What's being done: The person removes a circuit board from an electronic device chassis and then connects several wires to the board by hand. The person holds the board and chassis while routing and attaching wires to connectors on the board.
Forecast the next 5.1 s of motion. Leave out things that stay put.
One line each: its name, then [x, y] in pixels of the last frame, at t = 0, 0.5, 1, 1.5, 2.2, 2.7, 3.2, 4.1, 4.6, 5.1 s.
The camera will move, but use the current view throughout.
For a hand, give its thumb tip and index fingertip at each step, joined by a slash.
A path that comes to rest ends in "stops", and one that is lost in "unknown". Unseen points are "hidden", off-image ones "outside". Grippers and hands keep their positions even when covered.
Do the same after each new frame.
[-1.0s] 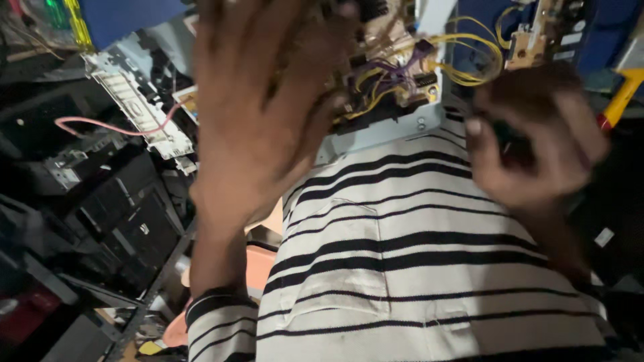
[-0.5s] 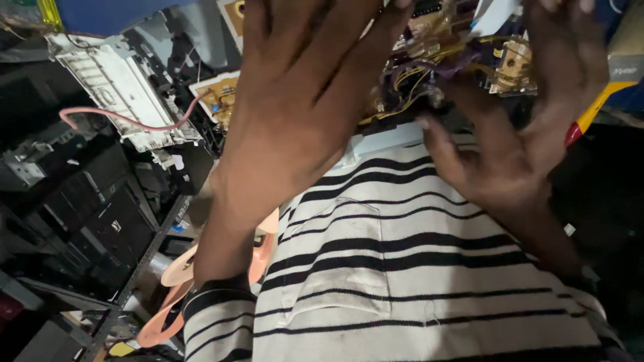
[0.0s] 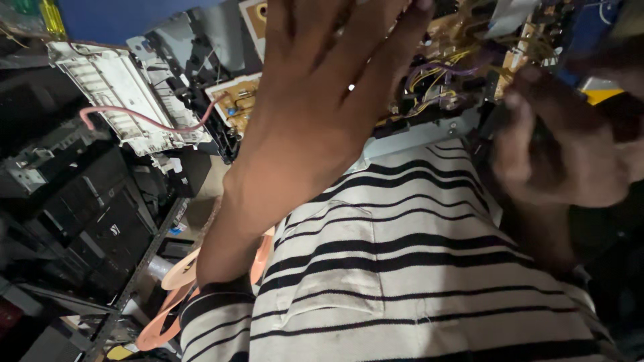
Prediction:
grey metal and black plastic printer chassis: [221, 50] [231, 52] [240, 54] [264, 56] [275, 53] [281, 47] [265, 41] [410, 119] [406, 117] [366, 94]
brown circuit board with blue components: [347, 60] [346, 54] [352, 55] [362, 54] [372, 48] [375, 40] [353, 31] hidden hidden hidden
bundle of yellow and purple wires: [458, 70] [466, 65] [458, 85] [469, 83] [457, 73] [459, 79] [460, 84] hidden hidden [476, 81]
left hand: [377, 82]/[410, 14] [399, 77]/[420, 20] [406, 88]/[427, 29] [417, 98]/[447, 35] [409, 125]/[442, 96] [425, 111]/[479, 50] outside [415, 71]/[398, 79] [406, 70]/[383, 76] unknown
right hand: [447, 110]/[474, 86] [466, 110]/[476, 107] [473, 95]/[497, 80] [507, 96]/[500, 91] [489, 74]/[495, 79] [520, 72]/[505, 68] [498, 70]/[506, 40] unknown

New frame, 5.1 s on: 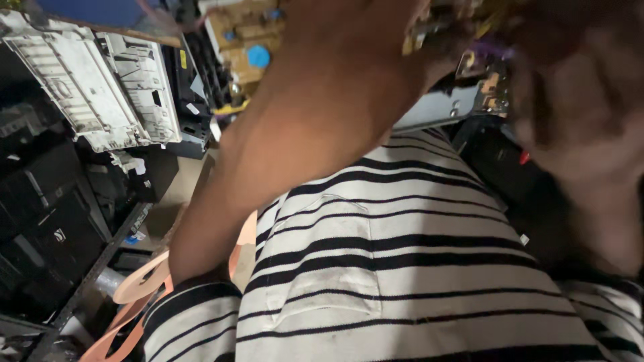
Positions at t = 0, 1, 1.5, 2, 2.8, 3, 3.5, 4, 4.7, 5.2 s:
grey metal and black plastic printer chassis: [365, 56] outside outside outside outside outside [281, 5] [295, 7] outside outside
brown circuit board with blue components: hidden outside [369, 8] [374, 5] [380, 9] [375, 5] [383, 19] [392, 25] [389, 15] [387, 13]
bundle of yellow and purple wires: [483, 42] [492, 51] [484, 43] [474, 39] [500, 66] [506, 80] [502, 20] [497, 57] [513, 72] [517, 77]
right hand: [503, 50]/[500, 44] [525, 46]/[531, 44] [505, 54]/[521, 37] [468, 42]/[487, 33] [495, 92]/[492, 57] [543, 106]/[556, 65] [496, 60]/outside [516, 69]/[497, 38] [533, 83]/[513, 66] [536, 96]/[517, 69]

